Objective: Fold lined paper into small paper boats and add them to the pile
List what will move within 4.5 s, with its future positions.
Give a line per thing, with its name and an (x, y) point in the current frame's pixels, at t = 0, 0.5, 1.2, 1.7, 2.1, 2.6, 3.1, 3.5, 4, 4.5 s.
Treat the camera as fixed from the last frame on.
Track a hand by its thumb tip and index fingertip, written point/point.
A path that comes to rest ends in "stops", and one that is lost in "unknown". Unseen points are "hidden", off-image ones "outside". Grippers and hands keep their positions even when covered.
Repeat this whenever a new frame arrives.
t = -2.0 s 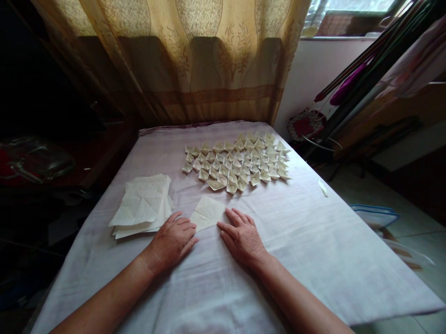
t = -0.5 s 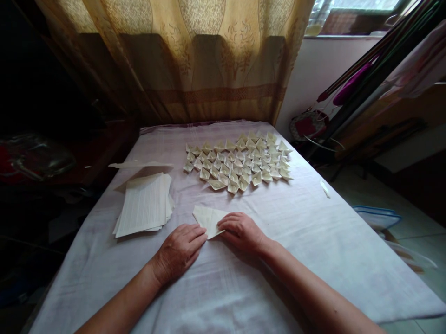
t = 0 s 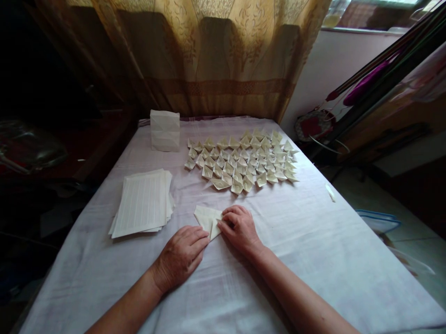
left hand: (201, 248)/(212, 241) (201, 249)/(214, 240) (205, 247)/(214, 241) (205, 246)/(217, 236) (207, 246)/(218, 236) (207, 247)/(218, 238) (207, 248)/(216, 239) (205, 247)/(209, 246) (204, 248)/(208, 248) (203, 246)/(206, 249)
right hand: (219, 222)/(221, 225) (220, 221)/(222, 225) (220, 221)/(222, 226) (220, 222)/(222, 226) (220, 222)/(222, 225) (221, 226)/(221, 222) (232, 220)/(231, 215) (232, 220)/(230, 217) (224, 227)/(226, 214) (238, 221)/(237, 206)

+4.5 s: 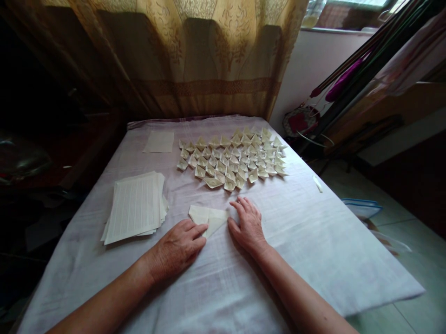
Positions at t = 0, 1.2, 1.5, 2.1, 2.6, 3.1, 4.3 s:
folded lined paper sheet: (209, 218) (209, 214) (208, 217) (206, 230) (208, 229) (214, 228) (210, 229)
left hand: (199, 245)/(201, 247) (195, 226)/(202, 226) (192, 224)/(199, 223) (189, 230)/(200, 228) (186, 246)/(201, 230) (207, 240)/(211, 237) (200, 228)/(195, 231)
right hand: (232, 217)/(230, 203) (222, 232)/(218, 221) (218, 230)/(215, 232) (228, 226)/(218, 215) (226, 231)/(224, 233) (224, 233)/(223, 234) (223, 222)/(226, 228)

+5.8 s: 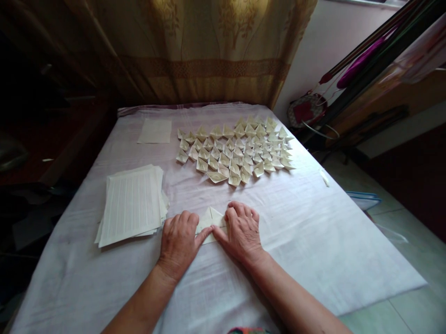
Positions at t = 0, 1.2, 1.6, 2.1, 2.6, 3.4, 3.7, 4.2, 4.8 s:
left hand: (209, 227)/(196, 227) (192, 225)/(195, 223) (202, 233)/(202, 234) (212, 242)/(207, 243) (204, 229)/(205, 222) (193, 220)/(196, 207) (192, 222)/(193, 206) (192, 213)/(190, 195) (197, 206)/(210, 190)
right hand: (215, 224)/(225, 220) (240, 220)/(234, 220) (238, 224)/(234, 212) (233, 231)/(233, 231) (233, 228)/(228, 220) (232, 221)/(228, 222) (236, 219)/(231, 223) (241, 221)/(236, 206) (239, 223)/(225, 209)

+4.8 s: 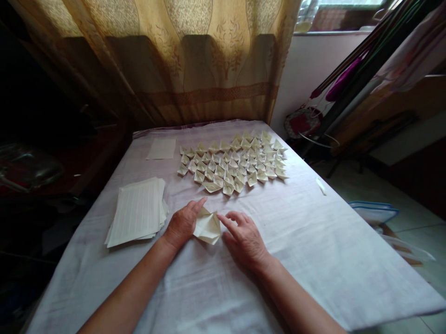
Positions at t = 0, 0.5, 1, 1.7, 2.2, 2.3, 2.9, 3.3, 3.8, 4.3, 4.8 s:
folded lined paper sheet: (207, 227) (205, 233) (201, 221) (201, 217) (202, 217) (202, 217) (202, 217) (202, 219) (202, 221) (208, 217) (211, 219)
left hand: (194, 214)/(205, 199) (197, 214)/(202, 209) (202, 245)/(202, 227) (201, 238)/(207, 226) (203, 240)/(206, 224) (203, 240)/(206, 224) (203, 241)/(208, 227) (196, 250)/(202, 233) (196, 241)/(197, 236) (206, 229)/(205, 223) (204, 224)/(206, 224)
right hand: (230, 230)/(217, 215) (222, 238)/(214, 237) (216, 224)/(217, 228) (208, 212)/(212, 218) (210, 210)/(211, 208) (209, 212)/(211, 213) (215, 220)/(209, 214) (214, 217)/(208, 214) (213, 217)/(208, 213) (213, 219)/(208, 214) (216, 219)/(209, 218)

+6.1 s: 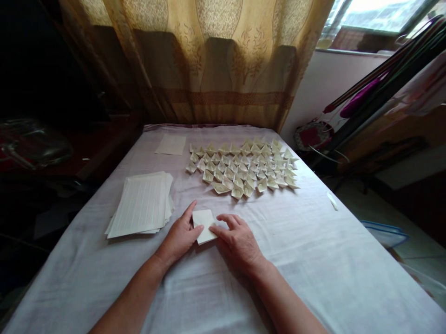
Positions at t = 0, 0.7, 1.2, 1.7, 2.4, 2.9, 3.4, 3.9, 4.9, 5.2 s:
left hand: (201, 226)/(195, 201) (199, 234)/(203, 234) (200, 225)/(202, 212) (200, 231)/(209, 226) (201, 231)/(209, 225) (199, 232)/(205, 226) (194, 237)/(204, 236) (201, 231)/(201, 233) (206, 235)/(210, 225) (206, 236)/(211, 224)
right hand: (219, 236)/(210, 229) (217, 231)/(215, 233) (217, 221)/(214, 213) (218, 218)/(215, 217) (218, 221)/(219, 223) (217, 223)/(216, 219) (224, 235)/(216, 232) (219, 228)/(220, 233) (218, 223)/(219, 227) (218, 224)/(216, 219)

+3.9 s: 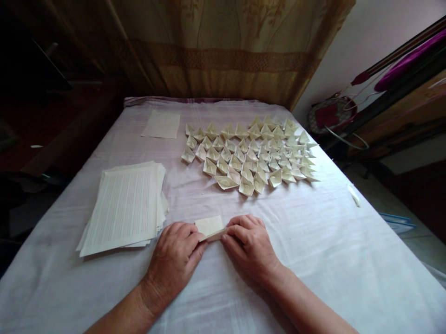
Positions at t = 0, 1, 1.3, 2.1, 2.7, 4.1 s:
left hand: (203, 240)/(203, 241) (210, 246)/(214, 231) (210, 246)/(215, 230) (209, 249)/(216, 229) (203, 263)/(209, 241) (210, 234)/(216, 223)
right hand: (225, 234)/(227, 240) (224, 227)/(225, 231) (224, 227)/(220, 221) (222, 228)/(218, 221) (222, 228)/(218, 221) (224, 260)/(214, 235)

